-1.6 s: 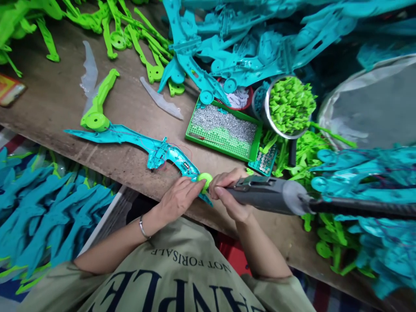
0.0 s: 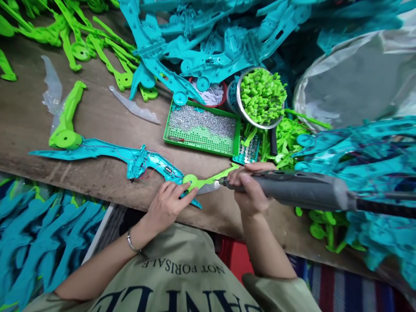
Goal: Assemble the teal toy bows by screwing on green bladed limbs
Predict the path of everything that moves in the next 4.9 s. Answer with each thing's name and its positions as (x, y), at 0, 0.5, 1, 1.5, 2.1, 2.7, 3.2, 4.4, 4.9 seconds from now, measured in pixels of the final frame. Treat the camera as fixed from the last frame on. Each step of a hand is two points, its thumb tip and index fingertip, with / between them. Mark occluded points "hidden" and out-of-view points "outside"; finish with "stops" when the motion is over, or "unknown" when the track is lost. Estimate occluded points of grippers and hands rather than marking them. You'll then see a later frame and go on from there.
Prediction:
gray electric screwdriver: (292, 188) (280, 171) (277, 132) (300, 131) (311, 165) (296, 164) (267, 144) (251, 135) (251, 135)
teal toy bow with green bladed limbs: (138, 161) (138, 161) (138, 161) (138, 161) (138, 161) (138, 161) (140, 163) (173, 183) (172, 182)
teal bow half shell: (151, 57) (151, 57) (151, 57) (151, 57) (151, 57) (151, 57) (151, 57) (151, 57) (143, 37)
left hand: (184, 197)/(196, 190) (184, 196)/(196, 190) (185, 196)/(195, 190) (184, 195)/(196, 189) (186, 194)/(196, 189) (187, 198)/(197, 191) (144, 186)/(138, 171) (150, 132)/(146, 122) (156, 30)/(135, 12)
right hand: (243, 176)/(250, 171) (239, 169)/(242, 163) (243, 126)/(249, 122) (257, 124)/(260, 124) (268, 153)/(276, 151) (253, 160)/(261, 150) (223, 154)/(249, 141) (219, 192)/(218, 185) (273, 133)/(267, 129)

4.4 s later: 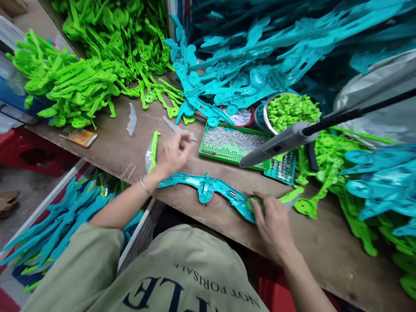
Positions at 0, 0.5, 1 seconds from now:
teal bow half shell: (192, 91) (189, 82) (179, 109)
left hand: (191, 143)/(189, 136) (198, 77)/(186, 69) (181, 93)/(182, 86)
right hand: (251, 201)/(250, 195) (307, 143)/(300, 140) (284, 124)/(278, 124)

